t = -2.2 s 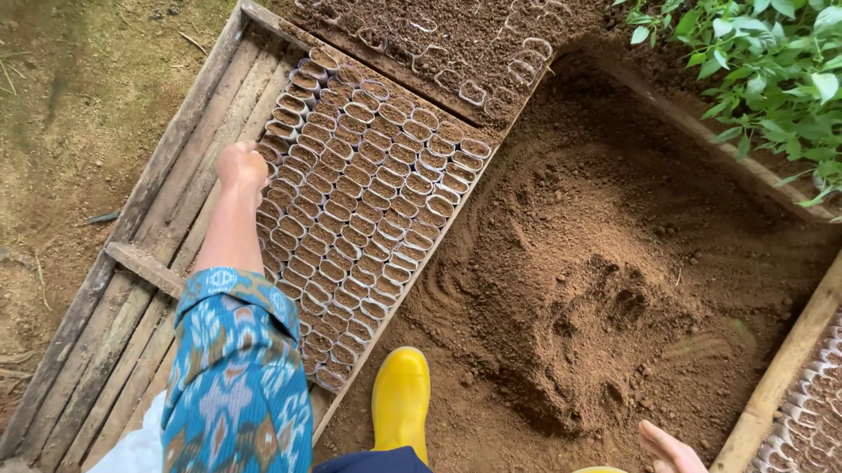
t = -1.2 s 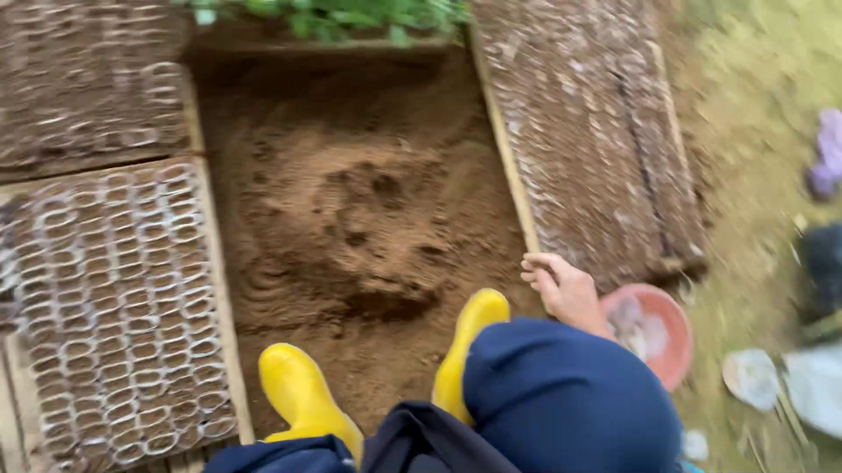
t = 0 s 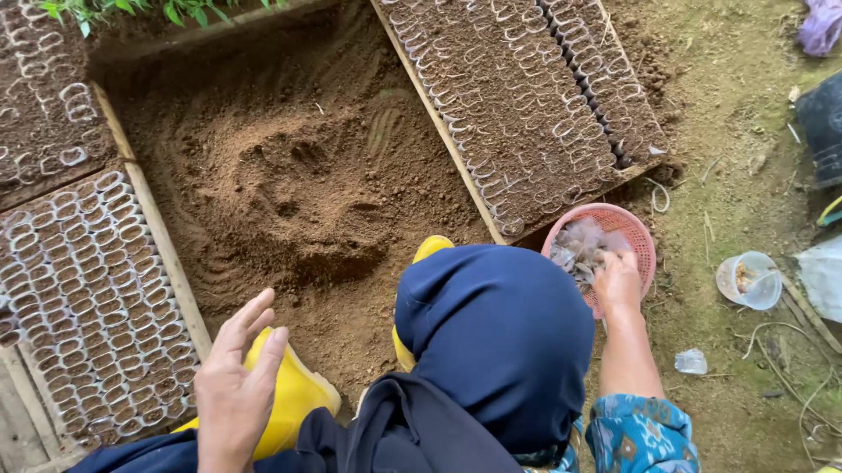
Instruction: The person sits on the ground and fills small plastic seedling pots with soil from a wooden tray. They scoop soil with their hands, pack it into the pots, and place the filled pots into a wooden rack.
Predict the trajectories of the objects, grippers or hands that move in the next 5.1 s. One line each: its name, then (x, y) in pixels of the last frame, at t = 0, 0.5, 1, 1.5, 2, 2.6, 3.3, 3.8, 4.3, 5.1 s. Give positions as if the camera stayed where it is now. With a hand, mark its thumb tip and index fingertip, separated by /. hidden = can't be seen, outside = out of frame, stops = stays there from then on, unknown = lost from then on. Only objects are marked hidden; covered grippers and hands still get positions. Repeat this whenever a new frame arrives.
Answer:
small plastic seedling pot: hidden (448, 219) (308, 231) (289, 211) (295, 215) (308, 227) (282, 210) (301, 204) (300, 219) (295, 216)
left hand: (283, 332)/(269, 292) (374, 251)/(375, 240) (304, 232)/(308, 234) (286, 223)/(276, 205) (299, 229)/(291, 228) (312, 227)/(306, 233) (290, 219)/(286, 221) (308, 214)/(305, 216) (305, 223)/(300, 223) (305, 224)/(303, 225)
right hand: (603, 268)/(595, 259) (462, 228)/(459, 218) (311, 223)/(306, 221) (300, 211)/(295, 210) (299, 211)/(299, 208) (313, 217)/(309, 216) (320, 236)/(311, 215) (278, 177)/(283, 178) (256, 189)/(261, 183) (293, 201)/(295, 195)

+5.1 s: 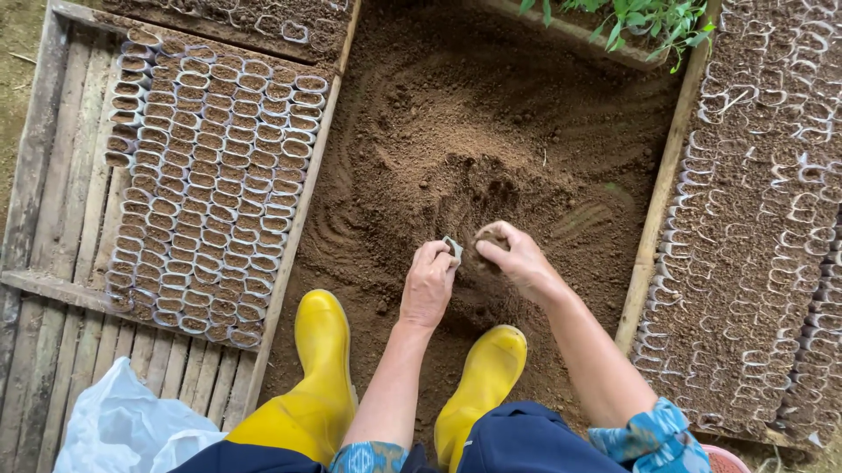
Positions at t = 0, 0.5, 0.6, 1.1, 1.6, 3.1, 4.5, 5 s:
small plastic seedling pot: (453, 250) (446, 257) (447, 259) (448, 260) (445, 259) (450, 262) (456, 274) (464, 273)
left hand: (456, 264)/(455, 265) (445, 267)/(444, 267) (446, 265)/(445, 267) (451, 265)/(448, 263) (466, 277)/(460, 242) (465, 271)/(462, 249) (470, 279)/(475, 253) (477, 291)/(476, 243)
right hand: (475, 250)/(475, 238) (471, 264)/(447, 247) (470, 258)/(448, 253) (473, 259)/(462, 260) (470, 257)/(452, 258) (480, 260)/(478, 244) (495, 265)/(463, 255) (472, 287)/(473, 280)

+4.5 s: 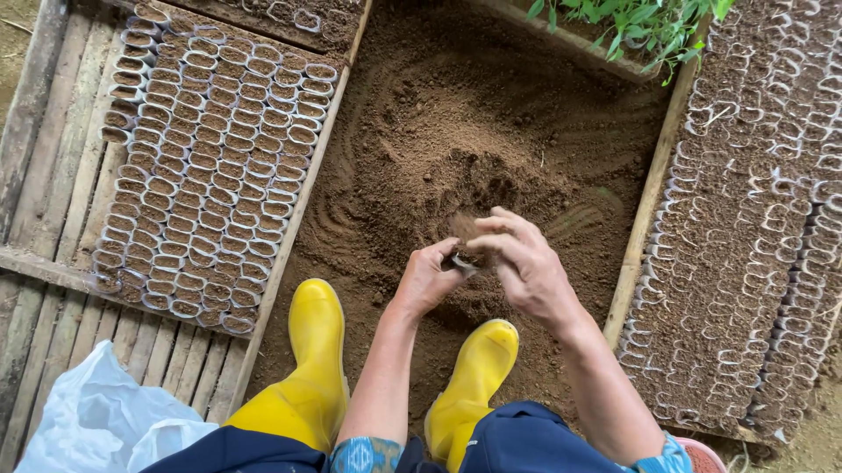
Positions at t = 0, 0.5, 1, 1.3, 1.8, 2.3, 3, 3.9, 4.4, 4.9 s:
left hand: (474, 269)/(480, 245) (481, 280)/(481, 235) (462, 246)/(480, 237) (458, 243)/(471, 234) (462, 249)/(470, 241) (462, 282)/(458, 253) (469, 273)/(472, 240) (482, 279)/(482, 255) (478, 291)/(486, 271) (481, 288)/(486, 265)
right hand: (503, 254)/(473, 243) (476, 277)/(477, 270) (476, 282)/(473, 268) (497, 273)/(476, 256) (478, 285)/(464, 257) (481, 244)/(468, 211) (511, 229)/(503, 229) (507, 266)/(462, 254) (484, 277)/(472, 267) (497, 271)/(470, 262)

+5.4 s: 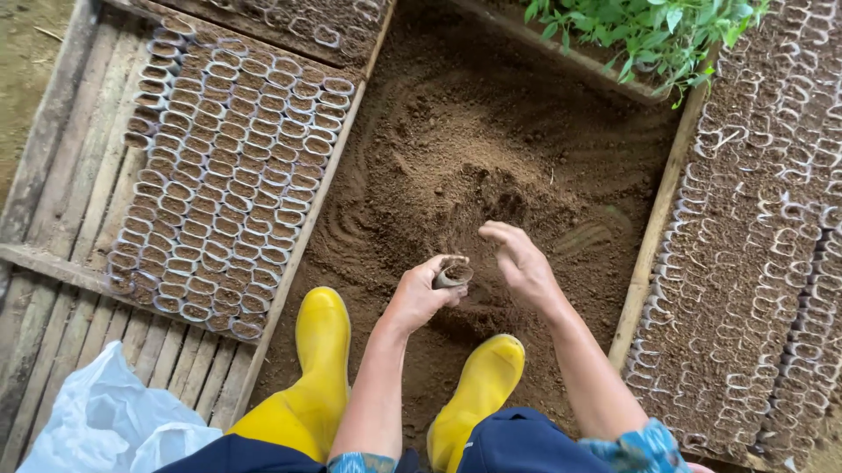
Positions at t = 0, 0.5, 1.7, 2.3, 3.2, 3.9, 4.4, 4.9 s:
small plastic seedling pot: (453, 276) (470, 283) (494, 354) (493, 356) (504, 354) (509, 367) (513, 373) (499, 326)
left hand: (471, 291)/(468, 261) (490, 298)/(486, 266) (515, 376)/(533, 340) (516, 369)/(536, 339) (519, 375)/(532, 337) (510, 363)/(522, 356) (504, 365)/(523, 343) (503, 354)/(511, 307)
right hand: (499, 264)/(477, 233) (494, 278)/(489, 266) (571, 391)/(505, 366) (562, 417)/(480, 375) (569, 401)/(493, 354) (529, 375)/(516, 359) (545, 387)/(519, 387) (551, 341)/(544, 323)

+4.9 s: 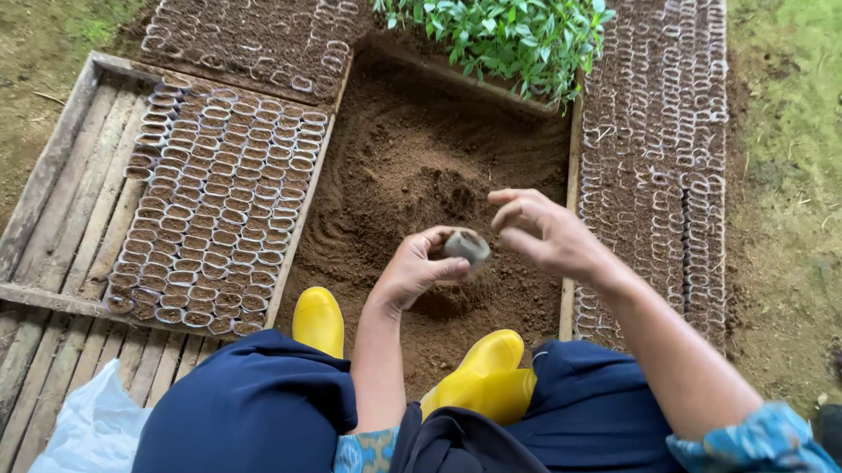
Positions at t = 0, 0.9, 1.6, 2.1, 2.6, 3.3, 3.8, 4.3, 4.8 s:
small plastic seedling pot: (464, 248) (443, 229) (470, 253) (465, 249) (464, 251) (469, 252) (459, 265) (469, 248) (465, 246)
left hand: (471, 264)/(471, 236) (463, 242)/(454, 217) (491, 274)/(489, 249) (481, 267)/(482, 247) (478, 268)/(482, 249) (478, 266)/(487, 253) (469, 258)/(478, 255) (449, 229)/(476, 229) (469, 246)/(472, 229)
right hand: (500, 236)/(494, 226) (461, 228)/(460, 224) (509, 187)/(493, 205) (507, 258)/(453, 231) (520, 253)/(464, 213) (524, 257)/(458, 222) (502, 278)/(449, 248) (480, 250)/(477, 240) (484, 251)/(483, 237)

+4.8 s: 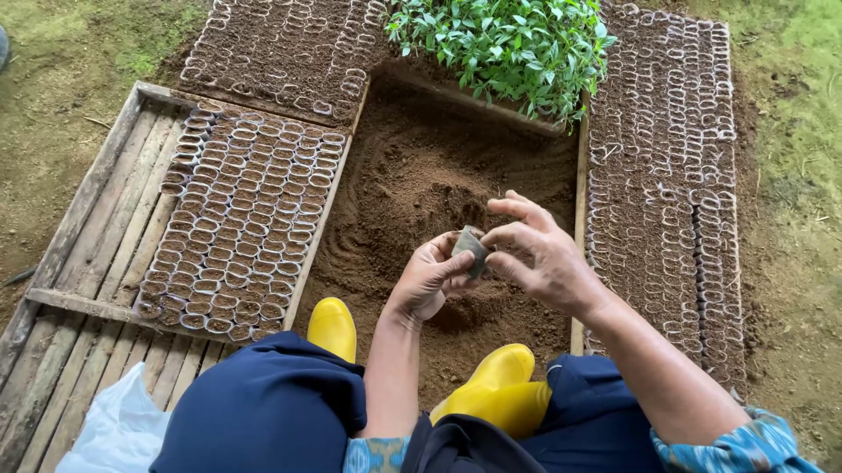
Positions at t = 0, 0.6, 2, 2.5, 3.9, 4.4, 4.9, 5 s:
small plastic seedling pot: (470, 252) (437, 238) (472, 272) stops
left hand: (474, 253)/(477, 238) (454, 247)/(438, 216) (485, 287)/(490, 260) (476, 279)/(485, 267) (474, 271)/(483, 250) (473, 269)/(479, 259) stops
right hand: (487, 255)/(486, 243) (480, 263)/(479, 252) (514, 257)/(459, 232) (511, 283)/(451, 264) (490, 279)/(494, 272) (517, 283)/(464, 248) (508, 287)/(455, 254) (514, 285)/(458, 246)

